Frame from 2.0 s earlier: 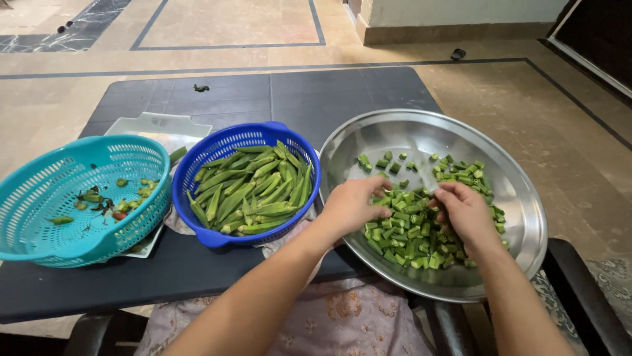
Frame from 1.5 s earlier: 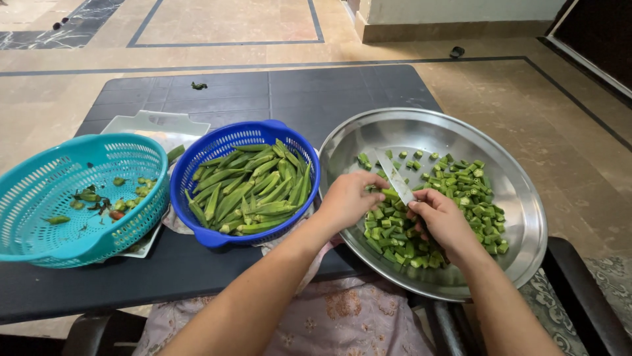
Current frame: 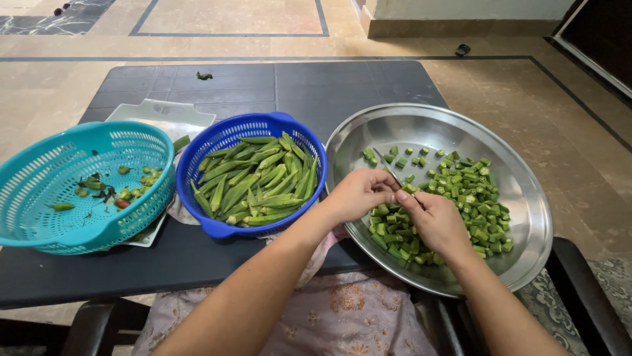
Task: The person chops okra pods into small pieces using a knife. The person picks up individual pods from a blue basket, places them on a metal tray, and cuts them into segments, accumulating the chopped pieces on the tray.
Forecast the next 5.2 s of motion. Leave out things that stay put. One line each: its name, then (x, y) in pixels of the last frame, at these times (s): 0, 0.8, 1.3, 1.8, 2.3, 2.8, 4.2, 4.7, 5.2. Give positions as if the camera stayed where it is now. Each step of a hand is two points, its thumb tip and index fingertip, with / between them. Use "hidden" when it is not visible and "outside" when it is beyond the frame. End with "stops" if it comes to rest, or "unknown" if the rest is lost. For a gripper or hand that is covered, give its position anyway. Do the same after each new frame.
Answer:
kitchen knife with dark handle: (403, 188) (415, 188) (427, 195) (437, 187) (436, 187) (406, 191) (437, 186) (471, 193) (458, 177)
pile of chopped okra: (440, 209) (440, 209) (440, 209) (440, 209) (440, 209) (440, 209) (440, 209) (427, 210) (424, 211)
left hand: (395, 197)/(397, 193) (391, 196)/(391, 184) (378, 208)/(394, 195) (383, 221)/(395, 205) (378, 250)/(384, 245) (391, 196)/(394, 191) (390, 200)/(395, 185) (371, 157)/(366, 146) (368, 150)/(363, 142)
right hand: (401, 195)/(411, 216) (409, 190)/(424, 209) (410, 208)/(420, 199) (428, 198)/(429, 201) (425, 195)/(428, 200) (400, 205)/(408, 210) (441, 180)/(443, 195) (466, 193)/(460, 186) (441, 174)/(430, 161)

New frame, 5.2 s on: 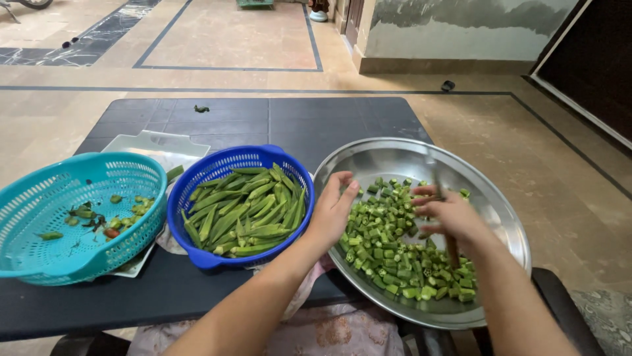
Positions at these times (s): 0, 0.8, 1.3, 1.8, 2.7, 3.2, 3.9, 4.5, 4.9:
kitchen knife with dark handle: (443, 210) (453, 208) (438, 231) (378, 214) (377, 191) (376, 237) (404, 250) (347, 209) (297, 195)
pile of chopped okra: (407, 245) (402, 245) (405, 236) (399, 228) (419, 228) (423, 225) (428, 223) (415, 214) (415, 214)
left hand: (354, 184)/(351, 175) (384, 190)/(366, 204) (387, 280)/(375, 242) (341, 254)/(338, 245) (338, 258)/(335, 251) (336, 252)/(336, 246) (334, 253)/(335, 249) (266, 224)/(264, 208) (254, 234)/(249, 227)
right hand: (427, 207)/(416, 193) (429, 221)/(417, 211) (428, 242)/(423, 237) (360, 206)/(351, 196) (364, 184)/(361, 176) (358, 243)/(345, 232) (380, 258)/(370, 251) (342, 184)/(330, 190) (303, 203)/(296, 190)

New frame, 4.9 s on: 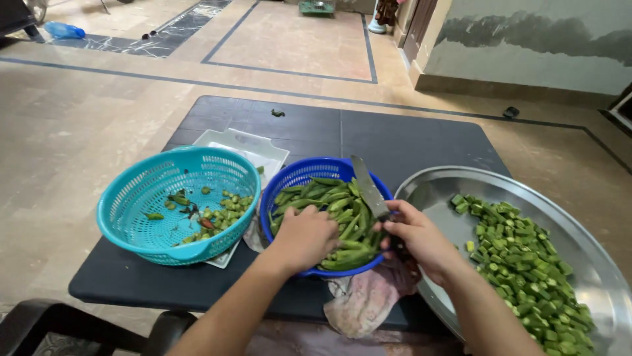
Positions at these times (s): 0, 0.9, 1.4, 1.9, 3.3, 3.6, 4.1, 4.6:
kitchen knife with dark handle: (383, 216) (332, 187) (259, 169) (232, 163) (301, 194) (351, 196) (360, 198) (337, 195)
green okra pod: hidden (302, 191) (209, 165) (181, 159) (169, 192) (233, 199) hidden hidden
left hand: (339, 247)/(332, 239) (302, 211)/(304, 198) (237, 185)/(238, 171) (219, 182)/(214, 173) (202, 209)/(198, 200) (257, 211)/(244, 198) (298, 221)/(300, 226) (276, 209)/(280, 195)
right hand: (390, 225)/(381, 211) (329, 194)/(337, 219) (247, 173)/(269, 197) (234, 164)/(256, 196) (326, 207)/(299, 192) (367, 211)/(352, 191) (365, 204)/(358, 193) (332, 198)/(328, 191)

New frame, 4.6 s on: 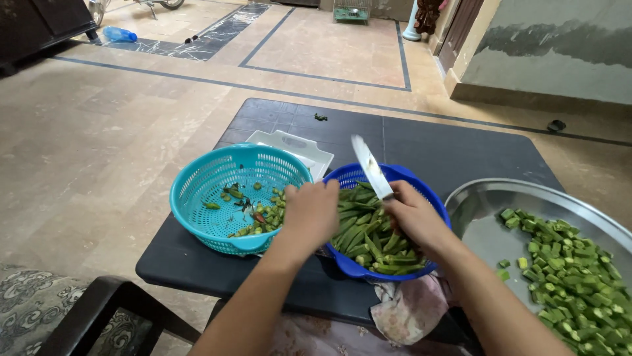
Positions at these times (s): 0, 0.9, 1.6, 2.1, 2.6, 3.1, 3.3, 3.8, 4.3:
kitchen knife with dark handle: (388, 198) (300, 169) (297, 168) (305, 173) (396, 183) (505, 217) (519, 224) (455, 206) (435, 209)
green okra pod: hidden (276, 182) (270, 170) (267, 166) (308, 183) (431, 243) (475, 265) stops
left hand: (328, 207)/(332, 195) (289, 185)/(285, 176) (286, 172)/(277, 168) (274, 168)/(272, 158) (325, 194)/(327, 183) (452, 236)/(449, 238) (466, 243)/(464, 230) (382, 251)/(373, 237) (393, 227)/(387, 215)
right hand: (383, 201)/(377, 194) (289, 169)/(308, 195) (290, 159)/(300, 185) (294, 173)/(304, 189) (395, 166)/(385, 183) (507, 202)/(491, 215) (522, 211)/(503, 223) (457, 193)/(442, 204) (429, 193)/(424, 206)

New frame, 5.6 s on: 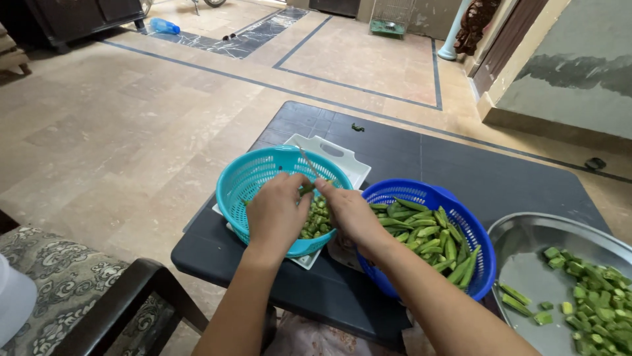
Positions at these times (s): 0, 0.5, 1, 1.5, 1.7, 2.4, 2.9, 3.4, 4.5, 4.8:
kitchen knife with dark handle: (327, 186) (323, 188) (324, 189) (352, 205) (379, 210) (469, 239) (519, 279) (473, 231) (345, 191) (339, 200)
green okra pod: (309, 187) (303, 192) (299, 190) (276, 199) (279, 201) (445, 251) (505, 291) hidden (516, 291) (516, 291)
green okra pod: hidden hidden hidden hidden hidden hidden hidden (394, 229) (323, 191) (308, 178)
left hand: (310, 194)/(303, 188) (310, 197)/(306, 185) (305, 195)/(308, 186) (274, 204)/(275, 198) (275, 206)/(275, 199) (440, 262)/(436, 242) (391, 258)/(393, 251) (400, 241)/(398, 228) (328, 194)/(326, 184) (308, 184)/(297, 179)
right hand: (321, 180)/(329, 215) (318, 179)/(329, 207) (318, 182)/(335, 217) (371, 220)/(348, 205) (405, 227)/(380, 211) (451, 246)/(448, 249) (505, 278)/(511, 281) (477, 228)/(468, 228) (337, 188)/(341, 212) (332, 186)/(343, 215)

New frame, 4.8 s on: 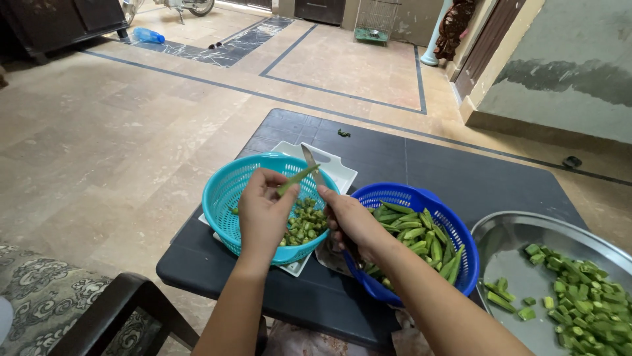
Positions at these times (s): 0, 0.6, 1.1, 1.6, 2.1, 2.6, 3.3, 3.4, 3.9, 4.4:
kitchen knife with dark handle: (328, 200) (327, 198) (433, 216) (530, 253) (510, 255) (459, 240) (366, 194) (351, 191) (330, 186) (318, 189)
green okra pod: (297, 179) (303, 197) (353, 220) (488, 263) (484, 285) stops
green okra pod: hidden hidden hidden hidden hidden (391, 229) (343, 202) (330, 198) (301, 193) (297, 194)
left hand: (297, 184)/(286, 181) (306, 202)/(304, 191) (368, 222)/(359, 214) (493, 269)/(487, 257) (409, 247)/(408, 239) (389, 245)/(382, 237) (341, 214)/(337, 202) (328, 209)/(322, 197) (309, 200)/(301, 191) (302, 200)/(291, 196)
right hand: (321, 187)/(333, 214) (324, 183)/(335, 211) (432, 190)/(422, 217) (529, 236)/(518, 257) (507, 240)/(499, 260) (453, 230)/(451, 250) (361, 194)/(368, 217) (346, 191)/(352, 214) (323, 184)/(332, 213) (316, 180)/(325, 212)

